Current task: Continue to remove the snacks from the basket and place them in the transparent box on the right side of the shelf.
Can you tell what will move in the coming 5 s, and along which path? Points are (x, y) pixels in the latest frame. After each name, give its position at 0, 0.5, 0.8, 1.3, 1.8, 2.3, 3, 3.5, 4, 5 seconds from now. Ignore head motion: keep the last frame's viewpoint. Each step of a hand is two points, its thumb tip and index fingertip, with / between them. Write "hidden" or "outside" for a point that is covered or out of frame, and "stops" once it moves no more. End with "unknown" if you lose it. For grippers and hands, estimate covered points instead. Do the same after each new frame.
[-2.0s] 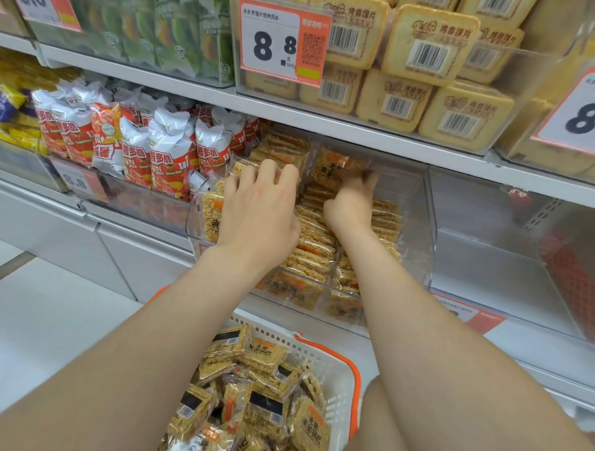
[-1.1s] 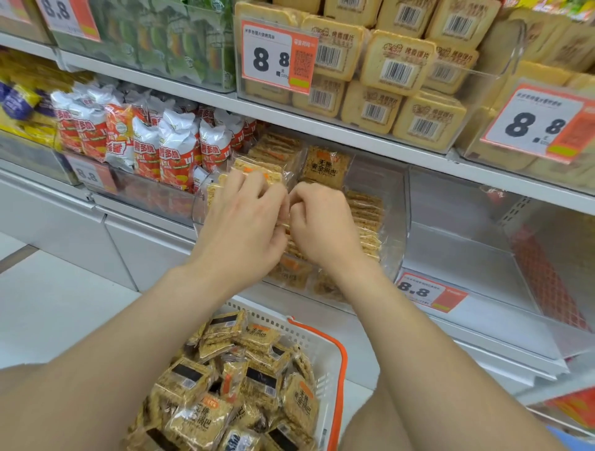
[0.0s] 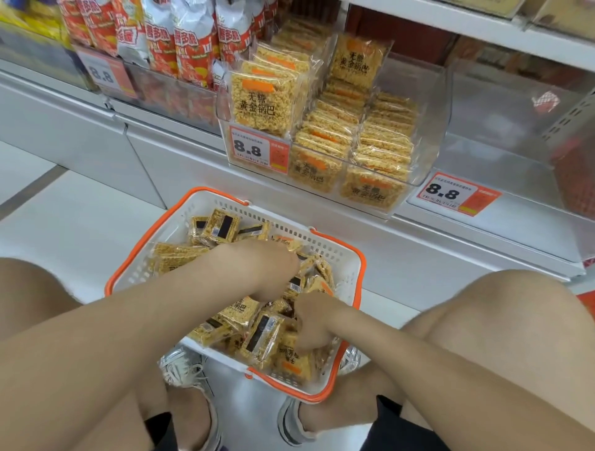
golden rice cracker packet: hidden (304, 242) (319, 163) (326, 112) (358, 83) (353, 65) stops
left hand: (274, 282)/(281, 277) (305, 227)/(309, 196) (308, 140)/(306, 138) (301, 94)/(306, 100) (303, 96)/(304, 75) (307, 108)/(316, 75) (306, 112)/(316, 97) (294, 119)/(297, 115) (256, 263)/(256, 254) (245, 284)/(245, 254)
right hand: (299, 346)/(313, 336) (300, 204)/(317, 190) (342, 130)/(364, 121) (361, 107)/(367, 76) (384, 79)/(390, 49) (368, 78)/(383, 60) (360, 92)/(364, 64) (339, 78)/(319, 77) (303, 260)/(303, 265) (272, 267)/(269, 273)

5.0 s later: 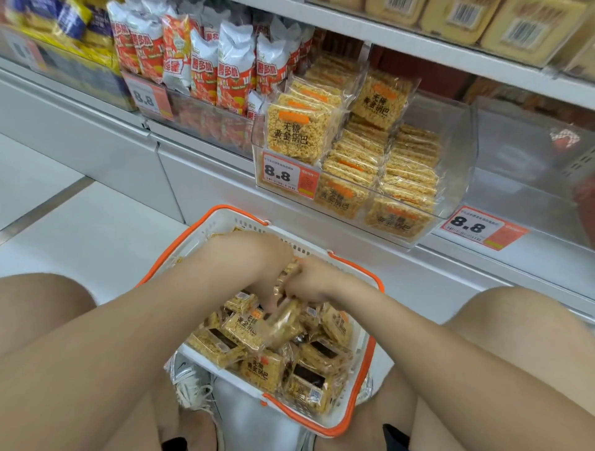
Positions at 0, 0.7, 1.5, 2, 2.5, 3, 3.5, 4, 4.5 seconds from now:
golden rice cracker packet: (286, 277) (311, 180) (395, 107) (379, 106) (373, 103) (380, 105) stops
left hand: (269, 306)/(269, 276) (294, 166)/(283, 151) (323, 149)/(335, 114) (323, 152)/(315, 107) (332, 151)/(319, 107) (319, 154)/(315, 143) (267, 263)/(272, 260) (247, 261)/(257, 259) (240, 249)/(248, 245)
right hand: (293, 290)/(289, 296) (339, 162)/(336, 201) (418, 101)/(422, 119) (396, 117)/(409, 116) (380, 131)/(384, 88) (367, 127)/(351, 119) (318, 266)/(316, 273) (247, 355)/(259, 302) (271, 308)/(270, 273)

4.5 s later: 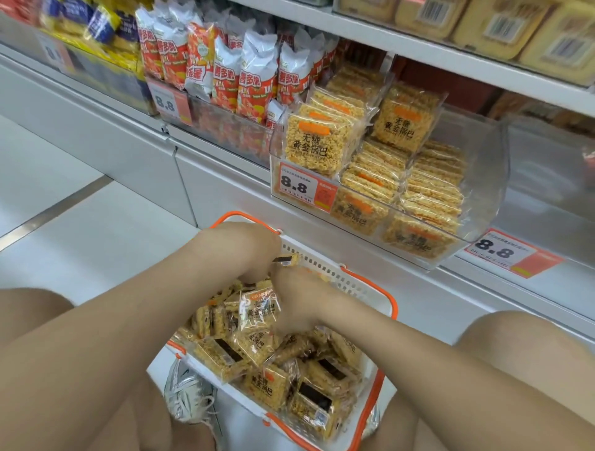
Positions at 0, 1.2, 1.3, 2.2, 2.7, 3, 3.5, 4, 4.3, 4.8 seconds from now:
golden rice cracker packet: (258, 308) (412, 137) (425, 129) (399, 125) stops
golden rice cracker packet: hidden hidden hidden hidden hidden hidden (257, 305) (324, 237) (329, 188) (356, 160)
left hand: (252, 261)/(260, 257) (338, 187)/(357, 121) (336, 192)/(358, 144) (339, 189)/(357, 149) (273, 275)/(261, 272) (274, 318)/(276, 293) (259, 281)/(277, 275) (329, 194)/(334, 198) (325, 127)/(326, 131) (325, 142)/(317, 117)
right hand: (280, 324)/(280, 286) (425, 143)/(439, 109) (435, 138)/(451, 104) (420, 151)/(429, 111) (308, 224)/(313, 229) (295, 249)/(303, 252) (309, 234)/(314, 238) (355, 166)/(345, 178) (343, 162)/(341, 156) (383, 145)/(385, 133)

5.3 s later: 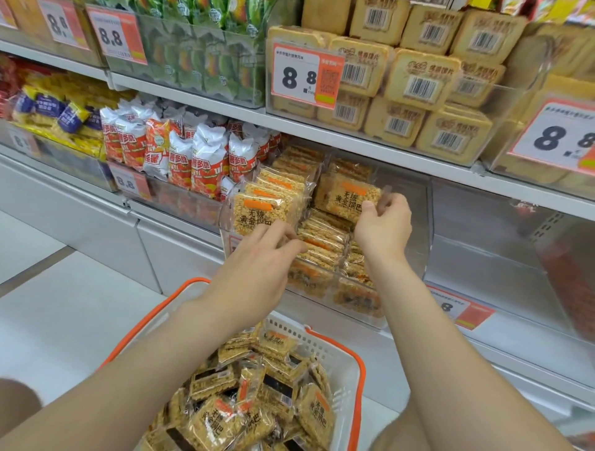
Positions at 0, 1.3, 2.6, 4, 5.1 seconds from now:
golden rice cracker packet: (349, 197) (339, 204) (339, 204) hidden hidden
golden rice cracker packet: hidden hidden (286, 355) (335, 205) (336, 205)
left hand: (283, 264)/(304, 247) (253, 317)/(242, 321) (276, 305)/(265, 325) (286, 238)/(298, 194) (261, 389)/(269, 381)
right hand: (374, 199)/(381, 197) (277, 304)/(272, 307) (305, 303)/(305, 312) (360, 208)/(352, 184) outside/(304, 436)

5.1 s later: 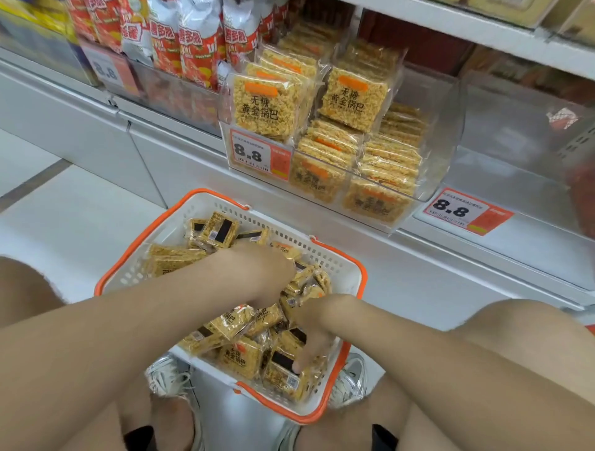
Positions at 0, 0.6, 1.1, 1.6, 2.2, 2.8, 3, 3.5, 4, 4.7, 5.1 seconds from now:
golden rice cracker packet: hidden (275, 270) (298, 172) (311, 140) (332, 118) (345, 101) (342, 102) (349, 103) stops
golden rice cracker packet: hidden hidden hidden hidden hidden hidden hidden hidden hidden (276, 276) (293, 202)
left hand: (269, 284)/(276, 279) (253, 222)/(272, 212) (290, 126)/(263, 172) (307, 164)/(298, 133) (289, 132)/(291, 114) (294, 180)/(314, 144) (294, 182)/(312, 147) (288, 213)/(282, 212) (261, 265)/(277, 266) (254, 273)/(271, 235) (313, 206)/(302, 191)
right hand: (295, 367)/(308, 325) (275, 243)/(295, 258) (330, 118)/(328, 143) (335, 128)/(339, 84) (360, 114)/(372, 71) (369, 98)/(369, 78) (362, 102)/(368, 78) (322, 194)/(312, 203) (322, 288)/(288, 288) (272, 265)/(268, 259) (310, 152)/(305, 135)

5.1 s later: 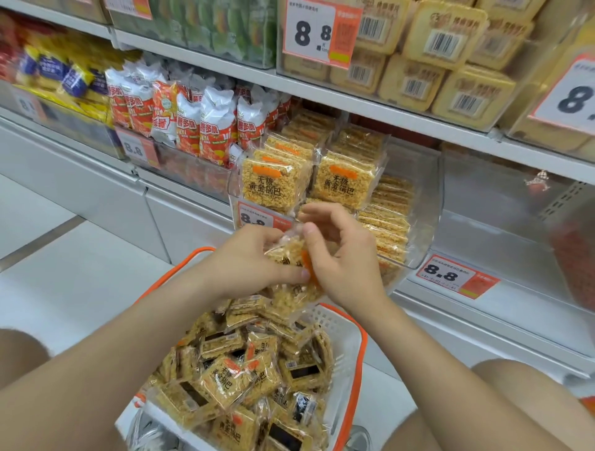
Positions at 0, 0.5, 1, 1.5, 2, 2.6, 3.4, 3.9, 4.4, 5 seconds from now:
golden rice cracker packet: (293, 270) (297, 227) (351, 182) (334, 190) (339, 187) stops
golden rice cracker packet: hidden hidden hidden hidden hidden hidden (267, 314) (260, 250) (283, 228) (321, 200)
left hand: (311, 274)/(302, 259) (274, 213)/(284, 209) (292, 238)/(308, 212) (298, 247)/(313, 214) (292, 247)/(297, 237) (240, 296)/(255, 292) (227, 297)/(247, 296) (236, 236)/(244, 253) (247, 235)/(259, 220) (275, 207)/(286, 193)
right hand: (309, 226)/(304, 211) (329, 210)/(329, 190) (369, 190)/(374, 170) (345, 190)/(352, 175) (339, 217)/(328, 214) (302, 330)/(276, 318) (305, 310)/(288, 314) (288, 265)/(289, 271) (306, 229)/(326, 207) (334, 203)/(338, 182)

